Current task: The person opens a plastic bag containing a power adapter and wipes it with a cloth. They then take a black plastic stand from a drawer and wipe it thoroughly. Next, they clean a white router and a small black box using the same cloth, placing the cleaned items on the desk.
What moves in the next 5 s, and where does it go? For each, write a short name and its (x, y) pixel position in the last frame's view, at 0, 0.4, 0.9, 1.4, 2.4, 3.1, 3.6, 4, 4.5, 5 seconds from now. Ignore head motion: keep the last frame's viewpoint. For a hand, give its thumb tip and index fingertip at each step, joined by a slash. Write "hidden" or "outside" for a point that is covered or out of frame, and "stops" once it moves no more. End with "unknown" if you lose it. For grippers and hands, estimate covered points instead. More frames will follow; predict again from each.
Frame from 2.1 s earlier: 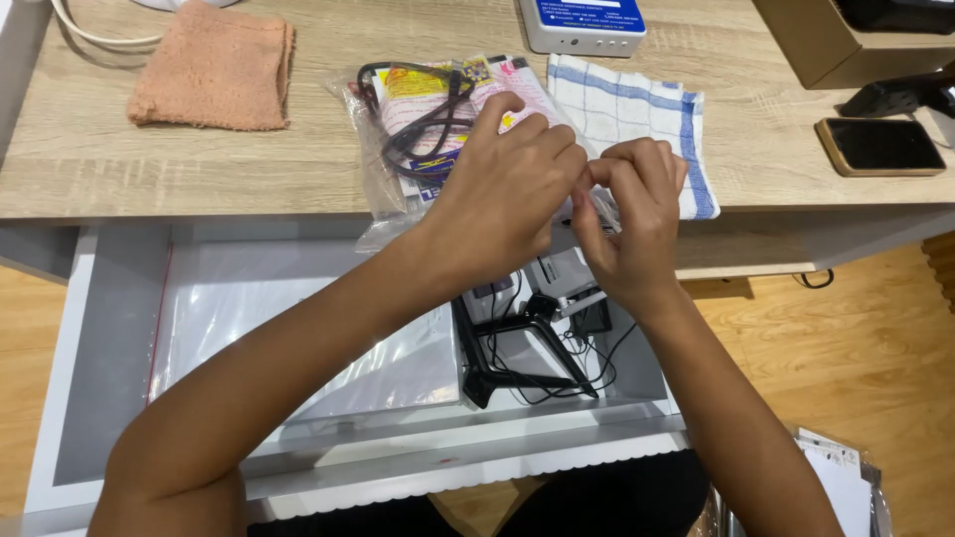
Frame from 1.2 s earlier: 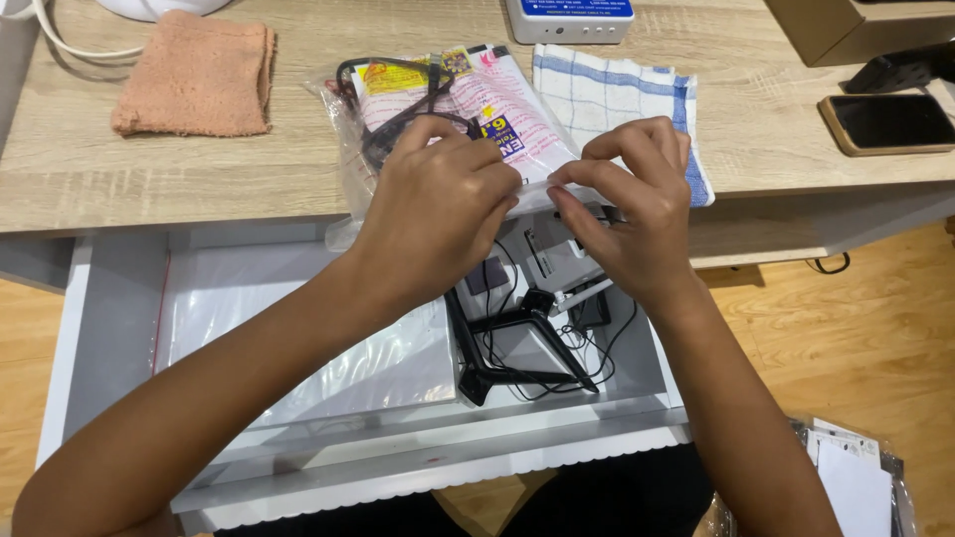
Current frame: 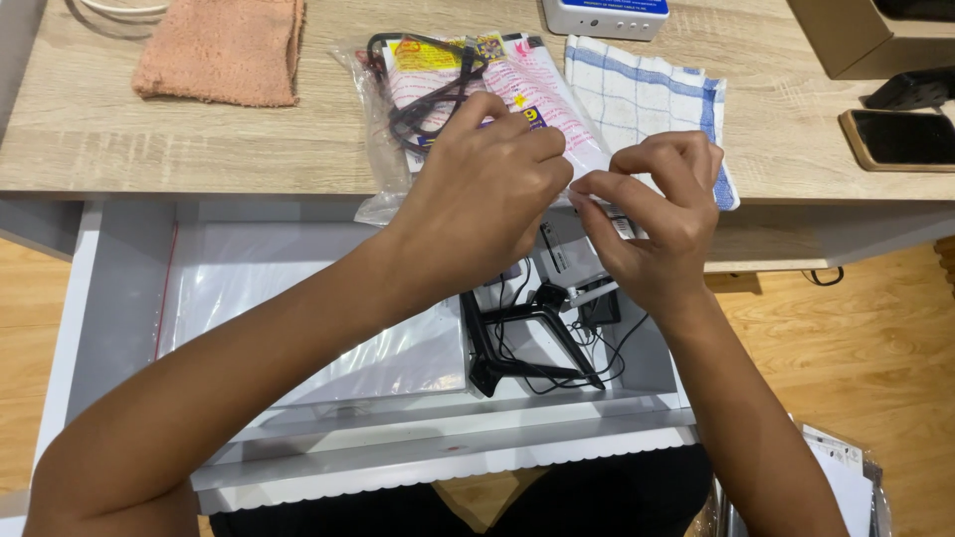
left hand: (529, 185)/(536, 198) (531, 201)/(542, 201) (540, 201)/(539, 203) (512, 204)/(503, 202) (497, 198)/(495, 203) (464, 200)/(476, 213) (485, 196)/(492, 218) (480, 221)/(496, 208) (465, 188)/(462, 206) (488, 217)/(472, 215)
right hand: (578, 178)/(584, 189) (565, 193)/(575, 186) (562, 196)/(559, 202) (537, 203)/(538, 206) (521, 217)/(523, 217) (514, 224)/(528, 202) (528, 213)/(537, 219) (516, 217)/(532, 214) (532, 204)/(541, 211) (521, 204)/(532, 211)

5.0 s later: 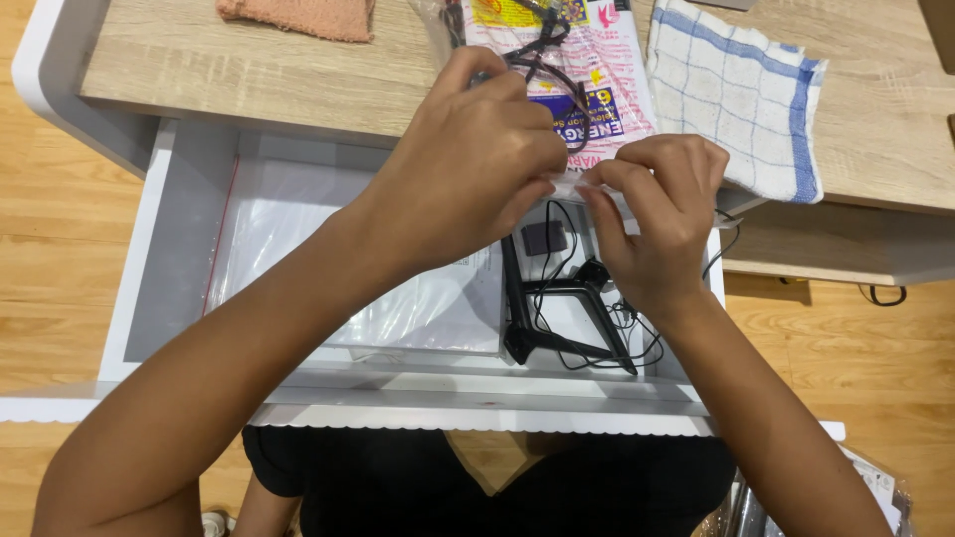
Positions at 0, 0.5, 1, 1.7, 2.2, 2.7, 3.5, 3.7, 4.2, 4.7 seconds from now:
clear plastic bag with cord and leaflets: (555, 82) (558, 84) (557, 89) (559, 103) (564, 107) (566, 115) (572, 127) (578, 129) (580, 130) (587, 130)
left hand: (548, 182)/(533, 178) (522, 168)/(550, 161) (547, 195)/(527, 177) (536, 182)/(525, 208) (546, 181)/(534, 205) (586, 209)/(522, 202) (560, 186)/(547, 186) (560, 193)/(540, 188) (562, 174)/(545, 191) (562, 184)/(551, 195)
right hand: (587, 172)/(598, 181) (593, 172)/(604, 179) (567, 183)/(572, 187) (568, 183)/(574, 185) (570, 186)/(575, 183) (574, 178)/(578, 182) (574, 188)/(589, 182) (580, 182)/(593, 178) (579, 180)/(593, 178) (578, 185)/(585, 191)

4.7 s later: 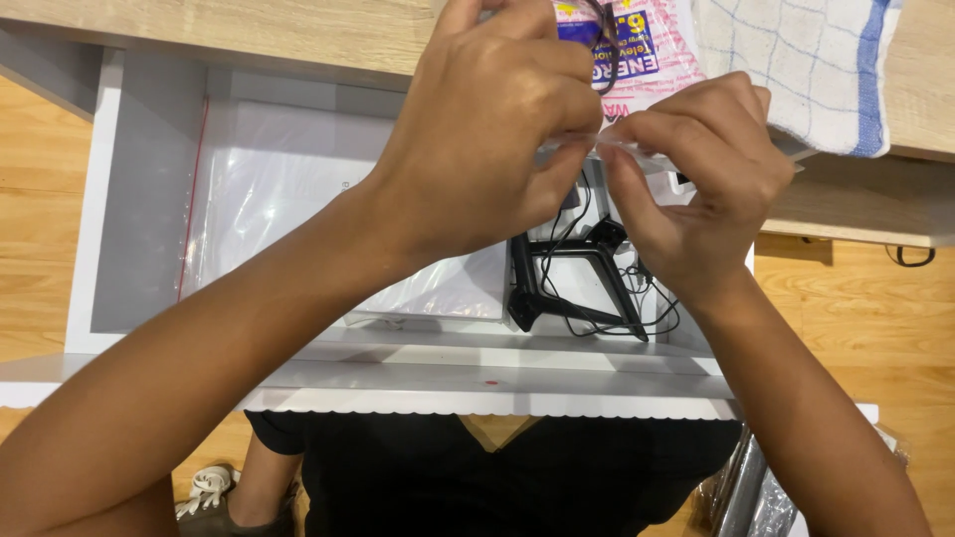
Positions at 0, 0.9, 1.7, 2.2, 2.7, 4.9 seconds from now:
clear plastic bag with cord and leaflets: (624, 60) (616, 40) (617, 34) (619, 35) (610, 31) (845, 519)
left hand: (588, 131)/(573, 146) (575, 132)/(577, 110) (597, 126)/(584, 107) (598, 108)/(574, 110) (556, 99)/(555, 110) unknown
right hand: (606, 132)/(615, 140) (637, 113)/(644, 128) (633, 121)/(638, 136) (638, 116)/(644, 136) (624, 115)/(640, 138) outside

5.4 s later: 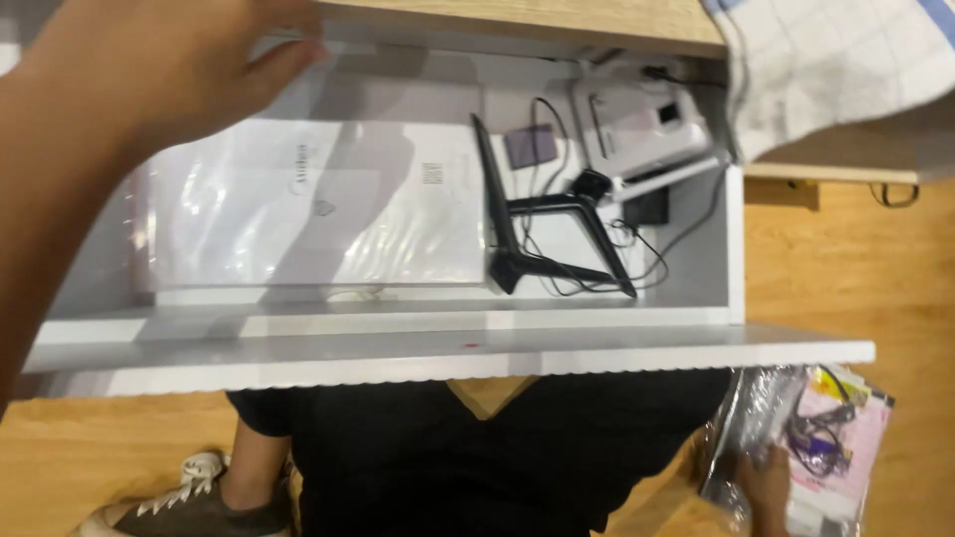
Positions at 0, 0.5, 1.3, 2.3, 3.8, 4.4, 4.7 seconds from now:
white and blue checked cloth: (836, 63) (836, 63) (836, 63) outside outside outside outside
black V-shaped plastic stand: (509, 261) (509, 261) (469, 160) outside outside (364, 9) (390, 35)
left hand: (303, 51)/(280, 45) (333, 194)/(339, 146) (318, 184)/(359, 177) (306, 1)/(321, 17) outside/(293, 23) (341, 54)/outside (365, 88)/(329, 39)
right hand: (744, 450)/(764, 439) (721, 208)/(695, 135) (524, 52)/(529, 79) outside outside outside outside

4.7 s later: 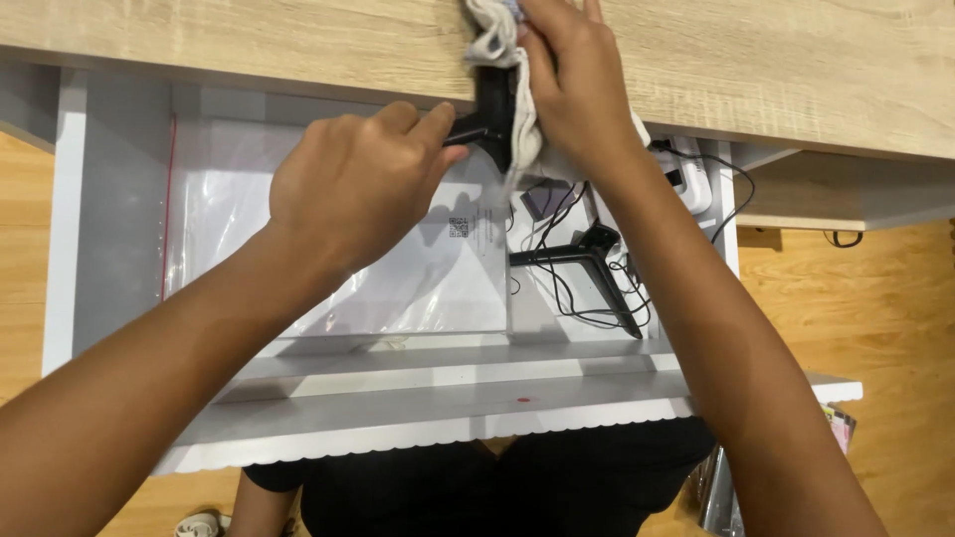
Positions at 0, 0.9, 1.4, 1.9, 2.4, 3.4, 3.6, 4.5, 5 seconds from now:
white and blue checked cloth: (519, 92) (486, 65) outside (276, 25) (408, 97) (556, 148) (604, 103) outside (612, 57)
black V-shaped plastic stand: (492, 119) (470, 111) (515, 55) outside outside outside outside outside (595, 141)
left hand: (461, 160)/(438, 117) (422, 150)/(436, 154) (449, 113)/(422, 112) outside outside outside outside outside (527, 135)/(497, 130)
right hand: (515, 38)/(496, 39) (479, 93)/(435, 45) outside (302, 110)/outside (415, 25)/outside (544, 5)/(527, 68) outside/(597, 2) outside outside/(601, 70)

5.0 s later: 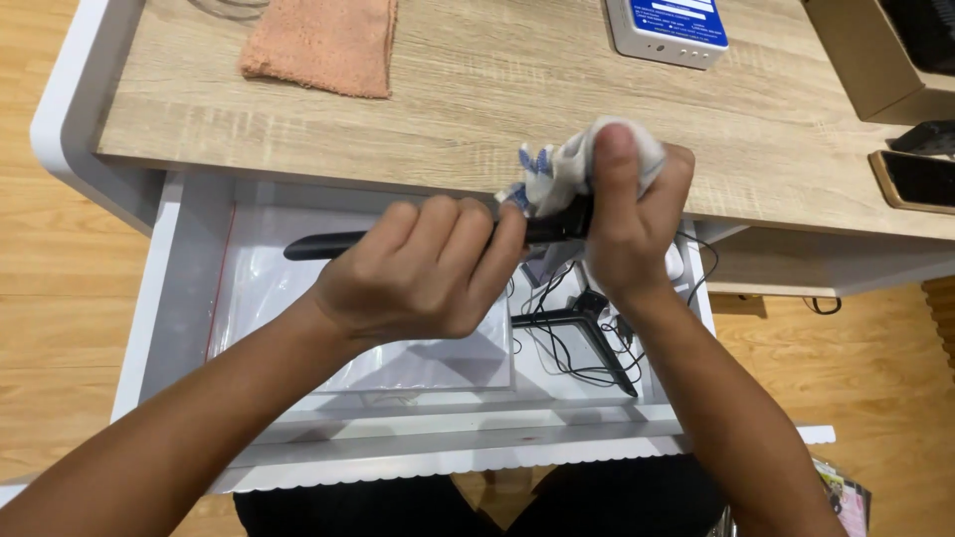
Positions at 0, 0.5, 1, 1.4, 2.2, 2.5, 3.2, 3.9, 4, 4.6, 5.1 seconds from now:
white and blue checked cloth: (575, 172) (560, 144) (556, 179) (686, 130) (641, 161) (859, 153) (807, 148) (759, 159) (756, 159) (816, 151) (786, 153)
black V-shaped plastic stand: (564, 224) (489, 203) (534, 213) (545, 180) (423, 40) (405, 3) (500, 111) (522, 113) stops
black V-shaped plastic stand: (585, 313) (585, 313) (585, 313) (585, 313) (585, 313) (585, 313) (585, 313) (578, 313) (583, 310) (630, 263) (610, 270)
left hand: (520, 220)/(500, 217) (470, 170)/(477, 169) (502, 203)/(481, 203) (504, 200)/(459, 181) (380, 91)/(372, 103) (393, 62)/(397, 46) (488, 77)/(487, 55) (556, 319)/(549, 320) (556, 320)/(549, 318) (600, 258)/(611, 229) (564, 201)/(566, 253)
right hand: (616, 126)/(568, 179) (543, 275)/(491, 162) (610, 80)/(563, 151) (832, 102)/(682, 107) (752, 62)/(652, 75) outside outside/(941, 105) outside/(946, 107) outside/(947, 110) outside outside/(953, 137)

